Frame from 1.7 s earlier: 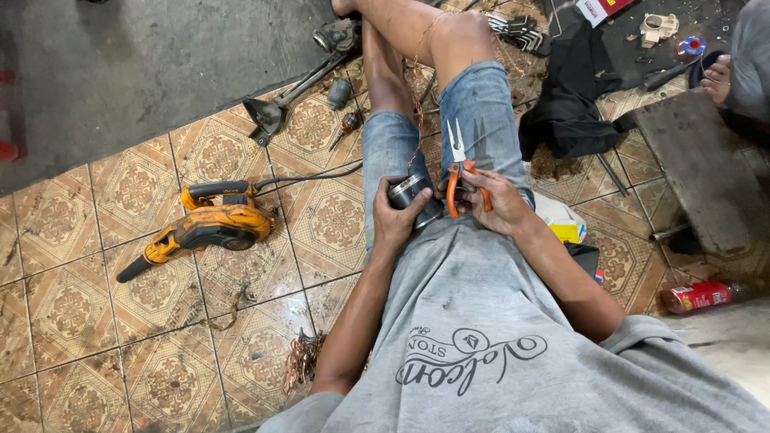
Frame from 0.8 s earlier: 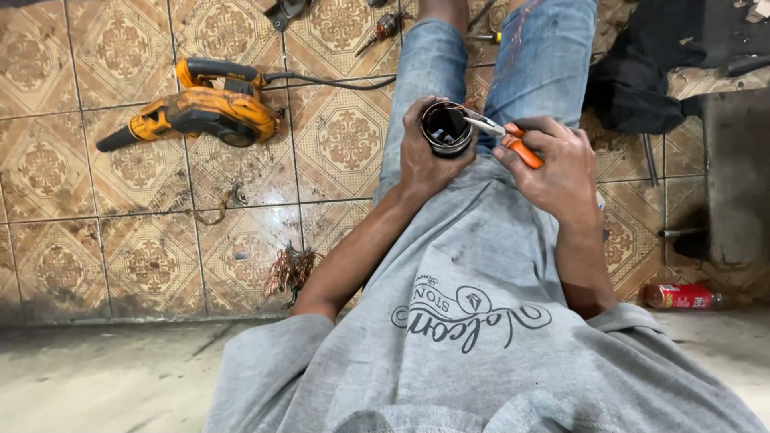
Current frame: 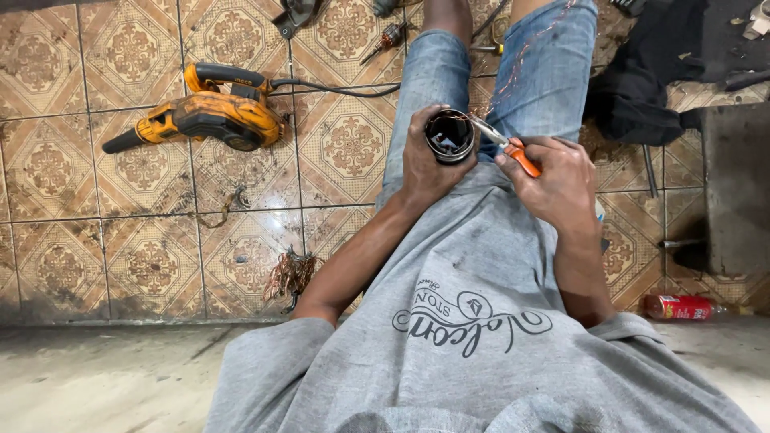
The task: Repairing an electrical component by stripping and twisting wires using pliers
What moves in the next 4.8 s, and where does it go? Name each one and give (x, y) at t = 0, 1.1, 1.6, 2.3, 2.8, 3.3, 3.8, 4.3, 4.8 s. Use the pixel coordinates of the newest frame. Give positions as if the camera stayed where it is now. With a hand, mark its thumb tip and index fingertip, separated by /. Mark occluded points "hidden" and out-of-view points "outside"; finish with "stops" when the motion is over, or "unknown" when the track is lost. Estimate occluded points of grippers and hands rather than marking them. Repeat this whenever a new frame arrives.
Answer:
black cylindrical motor housing: (450, 135) (460, 133) (471, 123) (519, 100) stops
orange-handled long-nose pliers: (510, 147) (515, 152) (533, 135) (620, 145) (537, 168) (537, 148) (532, 153) (529, 140) (525, 135)
long copper wire strand: (520, 60) (538, 69) (544, 55) hidden hidden (632, 123) (632, 124) (636, 128) (630, 125)
left hand: (473, 147)/(438, 107) (489, 145)/(466, 118) (500, 137)/(479, 120) (518, 67)/(516, 67) (501, 58)/(518, 69) (495, 54)/(506, 72) (502, 54)/(506, 76) stops
right hand: (500, 159)/(523, 173) (501, 163)/(523, 172) (520, 143)/(539, 155) (631, 141)/(612, 152) (568, 171)/(529, 174) (563, 139)/(551, 160) (547, 155)/(540, 164) (544, 132)/(537, 150) (533, 137)/(533, 162)

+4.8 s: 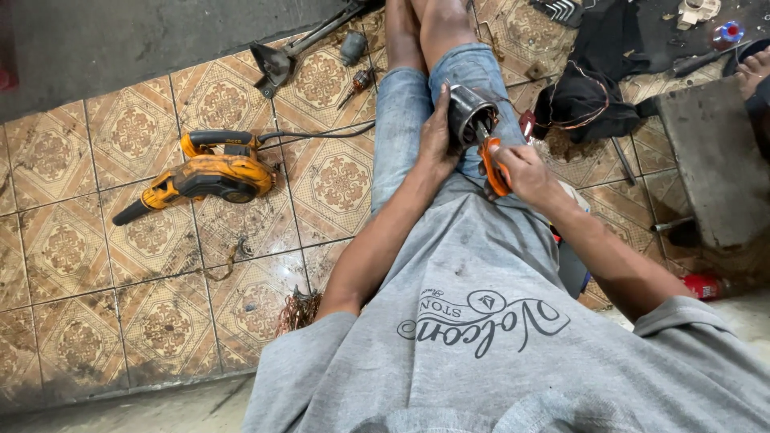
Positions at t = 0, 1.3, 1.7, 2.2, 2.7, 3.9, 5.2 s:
black cylindrical motor housing: (472, 115) (458, 117) (458, 120) (457, 118) (442, 112) (487, 162) (442, 135)
orange-handled long-nose pliers: (488, 147) (485, 146) (485, 144) (484, 144) (519, 183) (562, 163) (511, 181)
long copper wire strand: (577, 123) (567, 105) (569, 101) (569, 94) (565, 119) (529, 115) (455, 80)
left hand: (448, 81)/(461, 97) (446, 89)/(446, 91) (447, 88)/(449, 93) (440, 88)/(449, 96) (438, 95)/(432, 90) (514, 182)/(499, 142) (423, 105)/(426, 108)
right hand: (495, 147)/(501, 169) (489, 143)/(499, 153) (489, 142)/(486, 163) (488, 141)/(483, 159) (531, 192)/(514, 199) (569, 179)/(567, 182) (536, 176)/(517, 191)

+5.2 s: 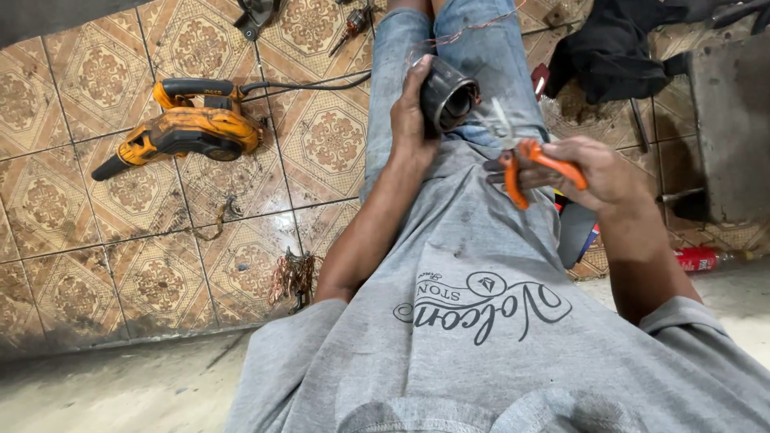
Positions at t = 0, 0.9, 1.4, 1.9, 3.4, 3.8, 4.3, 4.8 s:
black cylindrical motor housing: (448, 96) (449, 93) (433, 97) (441, 100) (496, 134) (519, 139) (525, 145) (512, 149)
orange-handled long-nose pliers: (521, 152) (485, 134) (477, 154) (514, 132) (600, 139) (562, 130) (682, 94) (664, 153)
long copper wire strand: (467, 29) (480, 29) (476, 35) (478, 47) hidden (583, 54) (603, 61) (585, 45)
left hand: (427, 60)/(431, 62) (432, 62)/(435, 68) (401, 62)/(413, 66) (414, 61)/(427, 66) (527, 145)/(495, 83) (545, 171)/(524, 94) (550, 181)/(530, 101) (533, 163)/(525, 127)
right hand: (549, 148)/(527, 164) (487, 139)/(492, 165) (479, 167)/(491, 176) (517, 157)/(516, 140) (614, 158)/(605, 160) (570, 143)/(570, 148) (712, 117)/(677, 116) (693, 179)/(679, 157)

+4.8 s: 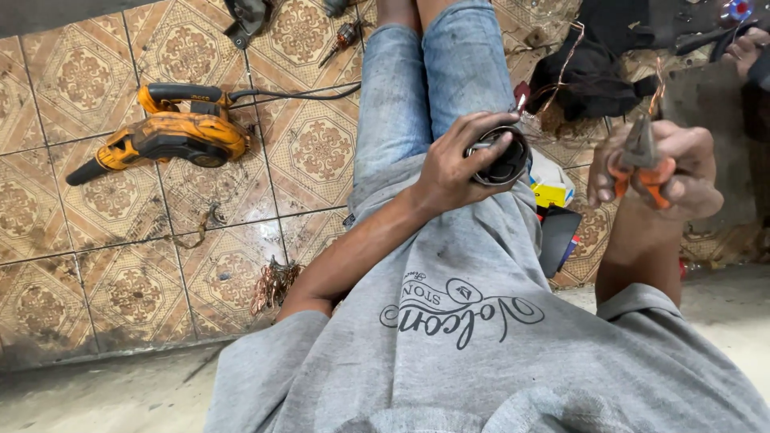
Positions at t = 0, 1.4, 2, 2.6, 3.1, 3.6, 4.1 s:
black cylindrical motor housing: (500, 156) (474, 132) (477, 133) (476, 130) (471, 135) (456, 129) (434, 115)
orange-handled long-nose pliers: (641, 162) (554, 173) (511, 155) (512, 152) (507, 162) (511, 164) (499, 175)
long copper wire strand: (568, 60) (568, 56) (563, 59) (559, 60) (552, 62) (553, 74) (547, 74)
left hand: (520, 171)/(513, 135) (497, 148)/(463, 99) (498, 153)/(469, 102) (495, 152)/(461, 101) (498, 149)/(481, 103) (486, 138)/(471, 112) (463, 115)/(437, 108)
right hand: (668, 186)/(655, 166) (556, 192)/(544, 181) (511, 176)/(536, 188) (515, 162)/(530, 180) (503, 178)/(525, 187) (513, 178)/(540, 190) (501, 189)/(502, 186)

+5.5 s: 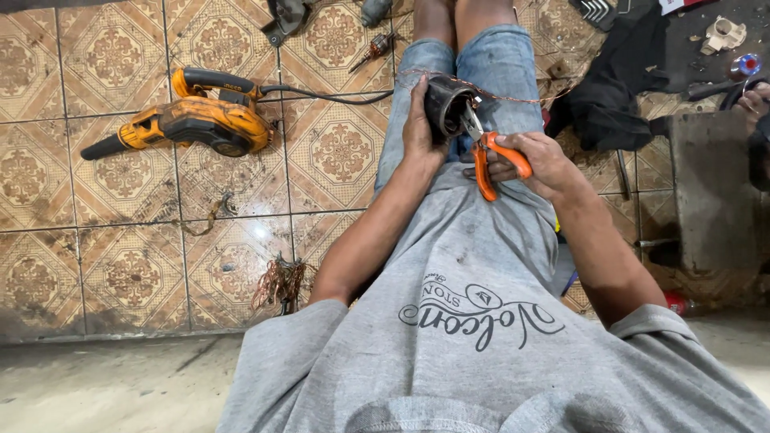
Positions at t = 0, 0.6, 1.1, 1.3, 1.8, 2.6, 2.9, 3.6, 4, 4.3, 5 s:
black cylindrical motor housing: (450, 108) (456, 107) (451, 106) (433, 103) (433, 103) (444, 108) (447, 109) (452, 111) (450, 110) (447, 110) (431, 102)
orange-handled long-nose pliers: (484, 144) (483, 135) (480, 140) (473, 148) (480, 154) (498, 146) (497, 146) (493, 145) (493, 147) (507, 168) (493, 130)
long copper wire strand: (517, 100) (513, 97) (513, 92) (508, 97) (499, 93) (497, 91) (498, 90) (500, 93) (501, 93) (524, 106) (527, 106)
left hand: (423, 77)/(434, 83) (434, 77)/(441, 84) (424, 74)/(436, 81) (406, 70)/(433, 79) (404, 73)/(427, 82) (420, 72)/(436, 86) (426, 75)/(437, 89) (432, 74)/(437, 88) (424, 81)/(431, 85) (420, 79)/(431, 83) (407, 79)/(436, 81)
right hand: (497, 142)/(489, 155) (499, 135)/(480, 143) (475, 142)/(478, 160) (468, 158)/(480, 169) (481, 152)/(488, 175) (500, 156)/(512, 161) (499, 155)/(510, 158) (498, 145)/(498, 164) (502, 145)/(493, 161) (513, 170)/(504, 181) (494, 147)/(504, 141)

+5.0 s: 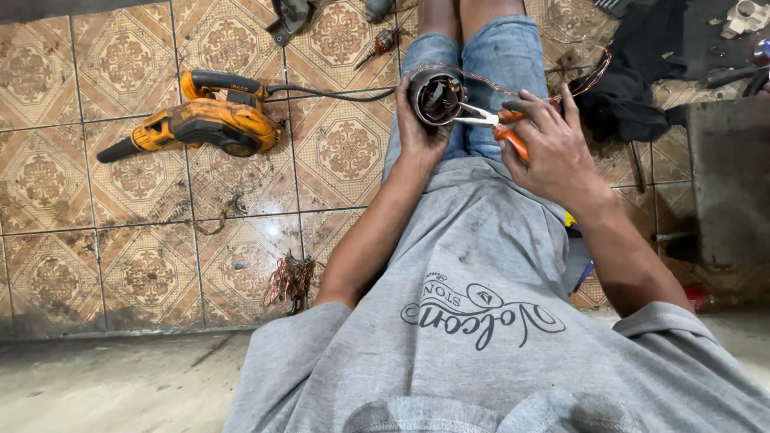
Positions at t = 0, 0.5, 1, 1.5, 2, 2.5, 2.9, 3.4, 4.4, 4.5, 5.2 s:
black cylindrical motor housing: (437, 96) (440, 98) (456, 101) (476, 124) (501, 140) (511, 151) (514, 146) (504, 134) (486, 129) stops
orange-handled long-nose pliers: (499, 123) (488, 129) (497, 121) (589, 154) (549, 139) (636, 86) (689, 70) (682, 80) (589, 124) (577, 128) (576, 125)
long copper wire strand: (535, 97) (536, 99) (517, 84) (528, 100) (529, 73) (587, 84) (609, 74) (612, 80) (540, 92) (534, 89) (532, 88)
left hand: (411, 74)/(441, 74) (410, 76)/(447, 78) (440, 77)/(443, 77) (500, 125)/(464, 90) (527, 165)/(496, 106) (530, 185)/(512, 121) (533, 175)/(518, 118) (529, 156)/(518, 108) (511, 148)/(494, 107) stops
right hand: (500, 141)/(511, 134) (490, 141)/(500, 135) (496, 134)/(510, 135) (602, 160)/(584, 149) (551, 150)/(558, 151) (660, 90)/(643, 92) (732, 89)/(664, 78) (714, 92)/(679, 86) (603, 126)/(586, 133) (589, 133)/(576, 144) (589, 131)/(575, 127)

